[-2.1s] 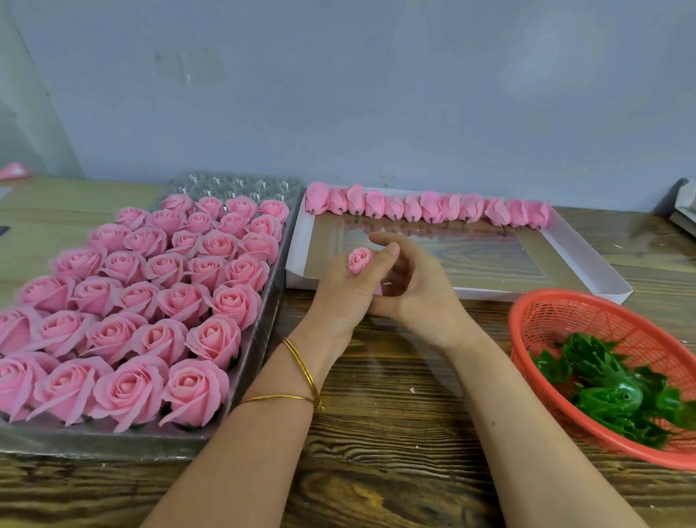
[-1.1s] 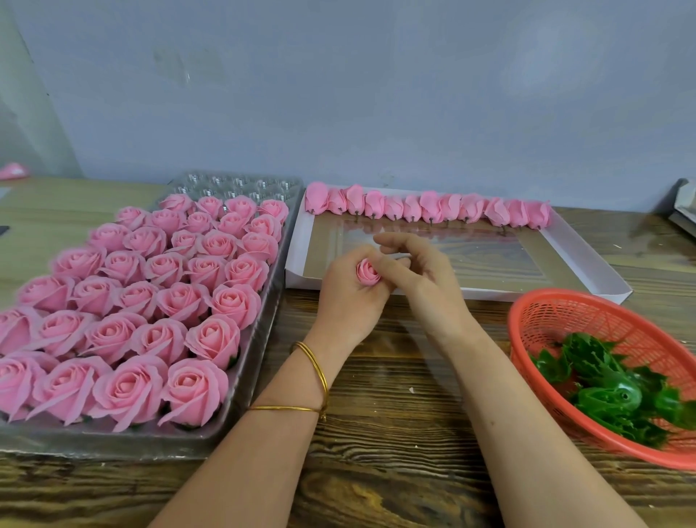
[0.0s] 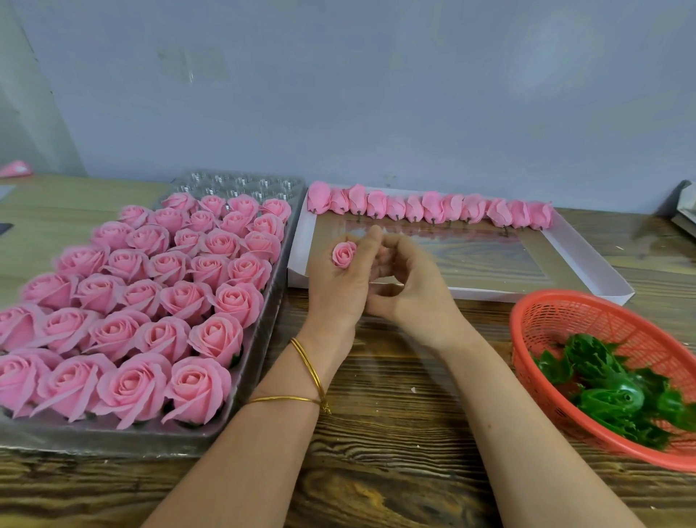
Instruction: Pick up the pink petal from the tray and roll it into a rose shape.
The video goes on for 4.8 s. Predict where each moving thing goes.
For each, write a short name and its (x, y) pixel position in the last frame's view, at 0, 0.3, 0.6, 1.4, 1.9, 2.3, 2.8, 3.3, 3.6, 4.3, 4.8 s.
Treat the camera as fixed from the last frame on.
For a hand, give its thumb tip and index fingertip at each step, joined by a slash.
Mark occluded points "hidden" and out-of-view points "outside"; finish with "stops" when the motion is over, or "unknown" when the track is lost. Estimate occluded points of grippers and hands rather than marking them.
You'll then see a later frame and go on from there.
pink rose bud: (345, 256) (358, 258) (360, 261) (361, 262) (359, 258) (358, 260) (359, 260) (365, 272) (364, 275) (364, 269) (355, 261)
left hand: (379, 229)/(391, 252) (400, 237)/(393, 254) (400, 245)/(403, 261) (399, 248)/(400, 266) (389, 236)/(399, 255) (393, 242)/(401, 262) (391, 245)/(395, 256) (403, 253)/(398, 276) (399, 254)/(386, 286) (391, 249)/(393, 272) (382, 235)/(384, 260)
right hand: (355, 304)/(364, 252) (352, 294)/(374, 228) (366, 298)/(373, 236) (367, 296)/(370, 238) (358, 296)/(371, 238) (371, 293)/(369, 242) (358, 294)/(371, 233) (363, 260)/(367, 240) (362, 270)/(365, 242) (380, 250)/(362, 250) (358, 304)/(355, 259)

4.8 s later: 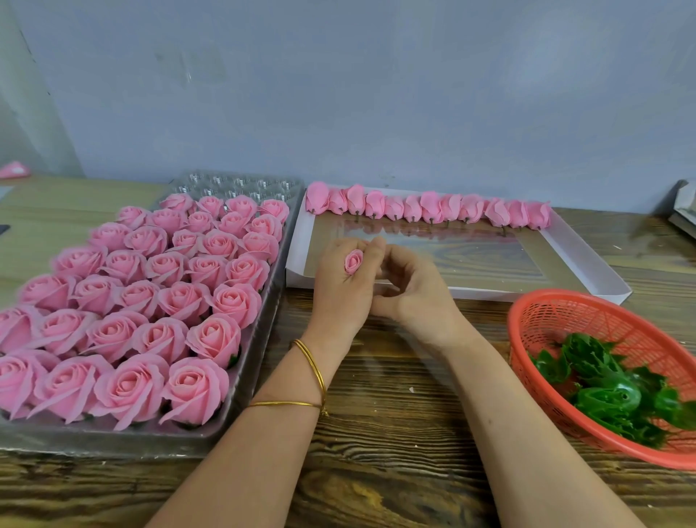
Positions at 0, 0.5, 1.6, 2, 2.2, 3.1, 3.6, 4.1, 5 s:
left hand: (380, 235)/(382, 260) (394, 247)/(391, 265) (382, 240)/(387, 260) (377, 244)/(381, 270) (381, 240)/(392, 249) (372, 245)/(383, 257) (375, 233)/(395, 252) (384, 243)/(380, 266) (365, 239)/(366, 260)
right hand: (356, 304)/(353, 260) (356, 303)/(350, 265) (367, 294)/(351, 260) (360, 244)/(350, 240) (348, 253)/(346, 246) (348, 261)/(343, 250) (358, 308)/(355, 267) (354, 293)/(344, 263) (371, 256)/(363, 245)

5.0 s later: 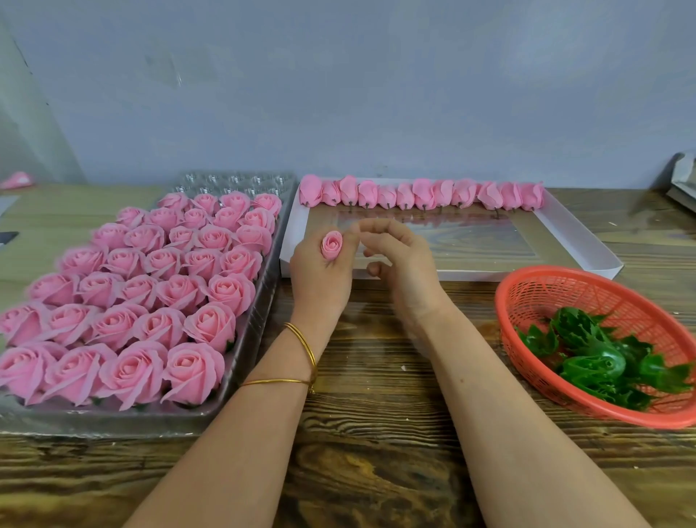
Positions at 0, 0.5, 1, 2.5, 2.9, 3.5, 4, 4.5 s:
left hand: (353, 225)/(355, 247) (367, 233)/(377, 236) (372, 235)/(381, 245) (356, 217)/(361, 246) (369, 222)/(367, 246) (364, 219)/(368, 239) (363, 222)/(367, 243) (375, 234)/(383, 237)
right hand: (358, 241)/(351, 232) (337, 248)/(339, 242) (335, 253)/(338, 242) (333, 292)/(334, 254) (339, 277)/(332, 249) (332, 278)/(339, 252) (344, 273)/(331, 254) (341, 241)/(340, 247)

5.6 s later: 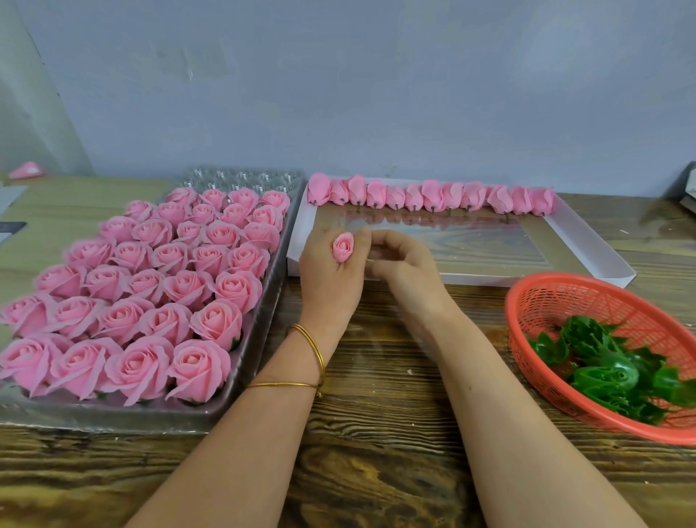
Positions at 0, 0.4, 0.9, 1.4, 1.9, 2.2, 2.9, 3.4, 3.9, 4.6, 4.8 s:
left hand: (365, 226)/(362, 251) (369, 220)/(376, 236) (367, 219)/(377, 244) (370, 219)/(373, 246) (363, 218)/(377, 240) (377, 221)/(381, 245) (361, 216)/(373, 243) (380, 223)/(378, 238) (379, 230)/(381, 257) (377, 231)/(387, 249) (369, 225)/(365, 267)
right hand: (364, 272)/(350, 244) (337, 280)/(357, 233) (343, 282)/(342, 233) (343, 280)/(351, 230) (346, 288)/(352, 226) (342, 281)/(363, 213) (342, 281)/(363, 215) (349, 275)/(364, 215) (348, 238)/(358, 220) (350, 243)/(354, 236) (376, 213)/(371, 220)

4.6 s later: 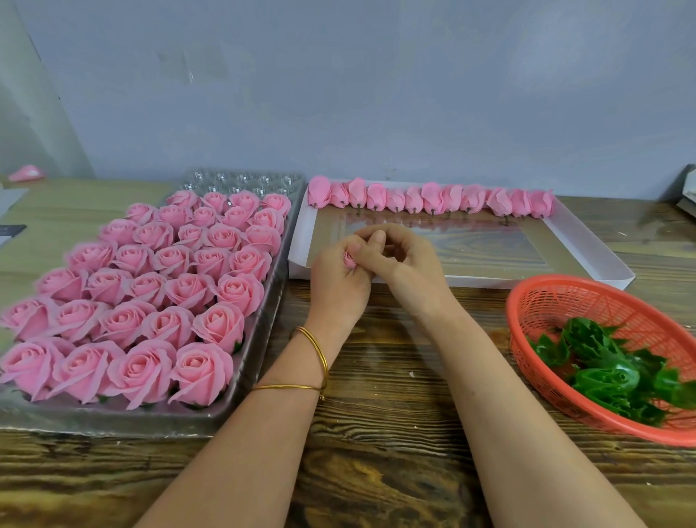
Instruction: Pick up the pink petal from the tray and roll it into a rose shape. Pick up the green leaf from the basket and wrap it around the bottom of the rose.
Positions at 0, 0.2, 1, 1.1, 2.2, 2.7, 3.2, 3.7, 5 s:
pink rose bud: (349, 259) (348, 253) (341, 250) (340, 250) stops
green leaf calyx: (551, 351) (551, 351) (551, 351) (551, 351) (538, 315) (494, 231) (397, 246) (378, 254) (363, 260)
left hand: (379, 233)/(389, 251) (370, 227)/(366, 270) (361, 225)/(352, 265) (360, 224)/(351, 265) (359, 227)/(350, 266) (359, 225)/(350, 265) (356, 226)/(352, 264) (352, 221)/(359, 258) (321, 203)/(351, 243)
right hand: (352, 245)/(356, 239) (377, 216)/(373, 223) (533, 333)/(529, 308) (534, 349)/(527, 320) (541, 308)/(513, 313) (489, 230)/(477, 225) (406, 256)/(377, 234) (390, 243)/(370, 234) (354, 271)/(359, 255)

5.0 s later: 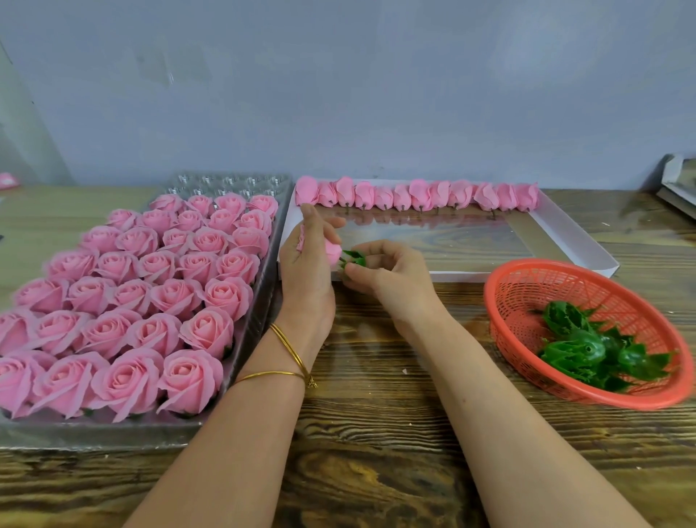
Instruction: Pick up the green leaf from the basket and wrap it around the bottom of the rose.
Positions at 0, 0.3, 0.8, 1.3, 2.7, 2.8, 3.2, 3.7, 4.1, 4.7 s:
left hand: (308, 203)/(340, 242) (315, 205)/(343, 244) (323, 207)/(345, 247) (322, 211)/(344, 246) (323, 210)/(346, 247) (323, 209)/(346, 248) (323, 210)/(346, 249) (322, 207)/(350, 246) (322, 207)/(355, 236) (321, 208)/(354, 237)

